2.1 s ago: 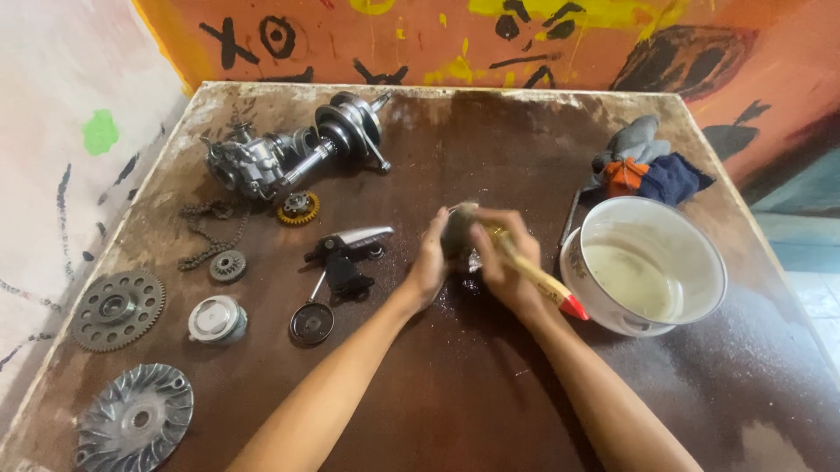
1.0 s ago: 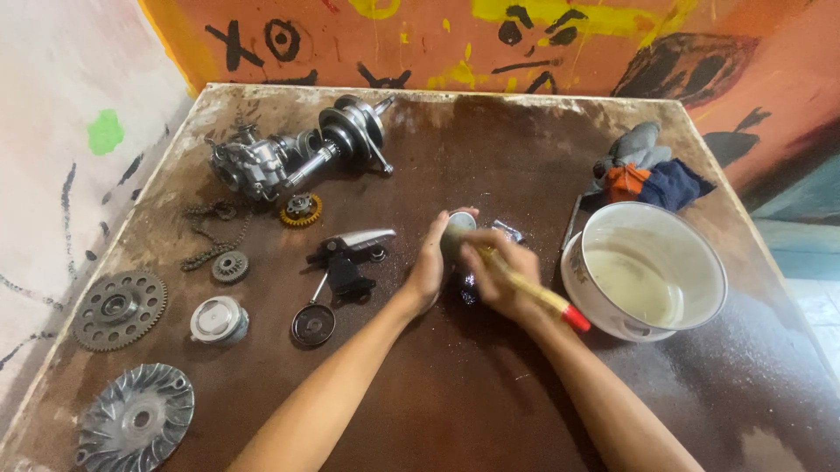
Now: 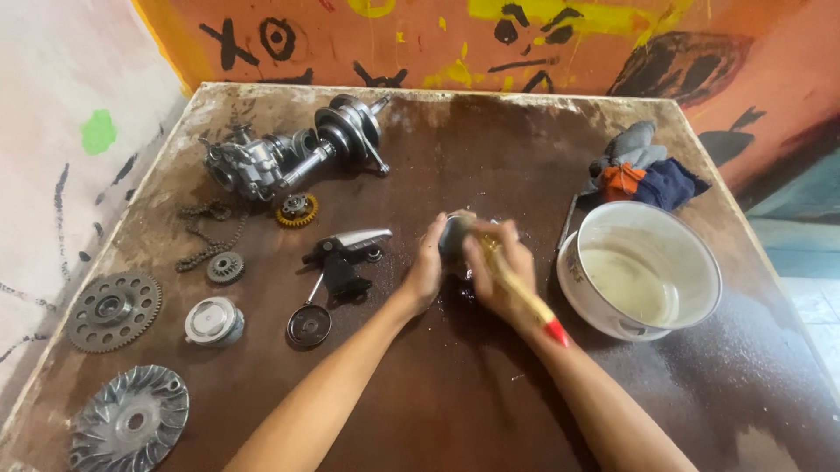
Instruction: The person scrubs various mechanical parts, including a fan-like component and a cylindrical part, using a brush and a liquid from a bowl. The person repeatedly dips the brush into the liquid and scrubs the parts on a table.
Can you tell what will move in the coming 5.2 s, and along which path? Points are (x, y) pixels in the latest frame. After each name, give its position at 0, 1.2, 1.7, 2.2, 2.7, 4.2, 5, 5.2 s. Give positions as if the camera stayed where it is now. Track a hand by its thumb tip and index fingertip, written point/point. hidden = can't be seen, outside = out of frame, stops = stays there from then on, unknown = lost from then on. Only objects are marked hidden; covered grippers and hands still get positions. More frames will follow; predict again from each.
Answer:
wooden paintbrush with red tip: (516, 285) (508, 294) (513, 293) (526, 271) (528, 269) (535, 270) stops
right hand: (474, 238)/(478, 231) (456, 260)/(460, 243) (461, 253)/(465, 239) (485, 226)/(491, 215) (483, 225)/(490, 212) (491, 228)/(494, 218) (485, 235)/(490, 226) (489, 225)/(491, 217)

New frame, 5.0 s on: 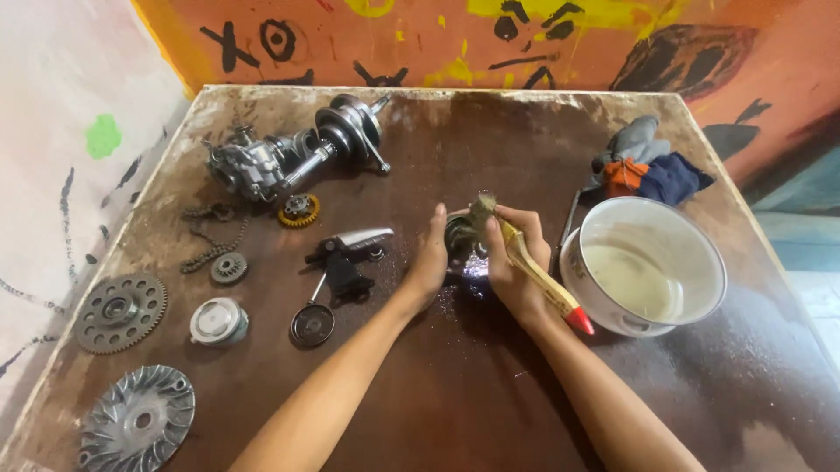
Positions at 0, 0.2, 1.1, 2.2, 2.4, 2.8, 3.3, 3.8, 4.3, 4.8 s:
wooden paintbrush with red tip: (530, 266) (532, 268) (509, 297) (524, 283) (514, 291) (576, 263) (629, 236) (511, 264) (508, 279) (519, 278)
small round metal part: (461, 236) (459, 235) (450, 237) (452, 231) (453, 235) (456, 236) (455, 232) (447, 229) stops
left hand: (436, 210)/(476, 226) (434, 211)/(474, 220) (428, 209)/(470, 228) (423, 207)/(470, 225) (426, 206)/(471, 221) (433, 209)/(473, 226) (440, 202)/(473, 223) (424, 203)/(464, 217) stops
right hand: (482, 231)/(487, 222) (486, 221)/(488, 212) (452, 258)/(457, 244) (468, 232)/(472, 229) (456, 258)/(462, 247) (502, 233)/(509, 220) (599, 268)/(610, 268) (464, 223)/(460, 211) (468, 234)/(467, 227) (474, 226)/(471, 220)

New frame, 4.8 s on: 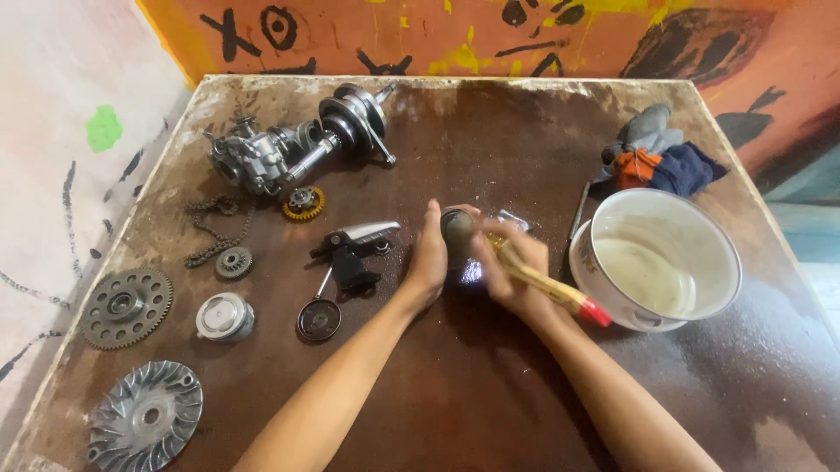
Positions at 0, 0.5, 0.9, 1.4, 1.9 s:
wooden paintbrush with red tip: (535, 277) (539, 275) (545, 253) (545, 265) (538, 264)
right hand: (489, 223)/(485, 217) (493, 225)/(492, 215) (486, 224)/(486, 216) (479, 234)/(483, 220) (472, 241)/(471, 230)

